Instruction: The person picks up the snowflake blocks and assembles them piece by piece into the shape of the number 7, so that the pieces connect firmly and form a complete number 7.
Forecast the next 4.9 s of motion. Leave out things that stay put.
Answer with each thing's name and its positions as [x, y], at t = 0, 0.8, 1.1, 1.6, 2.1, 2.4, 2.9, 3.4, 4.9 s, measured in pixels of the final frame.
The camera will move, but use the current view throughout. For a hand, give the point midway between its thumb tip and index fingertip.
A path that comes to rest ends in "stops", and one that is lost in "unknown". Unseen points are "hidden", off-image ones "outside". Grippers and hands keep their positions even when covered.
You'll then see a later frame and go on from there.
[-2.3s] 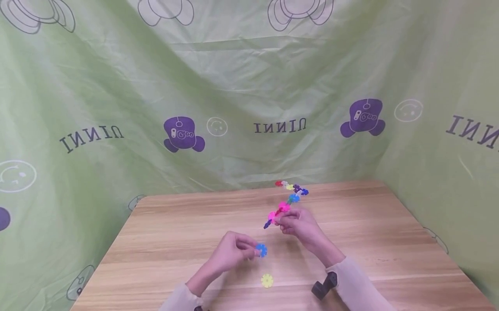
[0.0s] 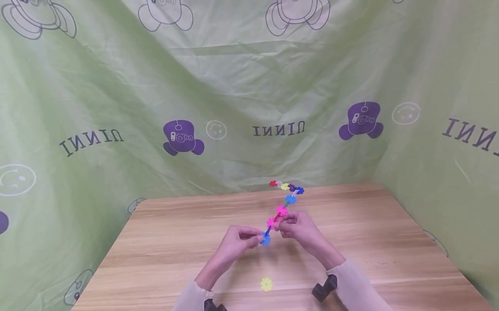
yellow snowflake block: [267, 283] [267, 284] [267, 284] [266, 284] [266, 266] [265, 255] [262, 240] stops
left hand: [264, 239] [264, 287] [268, 291] [266, 291] [265, 271] [263, 259] [260, 246] [262, 247] [265, 244]

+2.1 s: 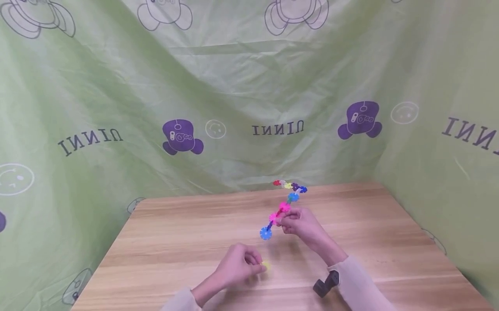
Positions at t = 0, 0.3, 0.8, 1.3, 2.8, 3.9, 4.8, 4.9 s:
multicolored snowflake block chain: [285, 208] [285, 208] [287, 207] [285, 208] [288, 208] [281, 210] [260, 224] [259, 226]
blue snowflake block: [266, 233] [266, 232] [267, 231] [266, 232] [268, 234] [264, 237] [255, 257] [254, 261]
yellow snowflake block: [265, 266] [264, 255] [261, 240] [261, 238] [263, 239] [261, 243] [253, 265] [253, 269]
left hand: [264, 271] [263, 259] [259, 246] [261, 246] [264, 244] [264, 249] [233, 218] [232, 216]
right hand: [278, 222] [279, 221] [280, 220] [279, 221] [280, 223] [276, 224] [262, 242] [260, 245]

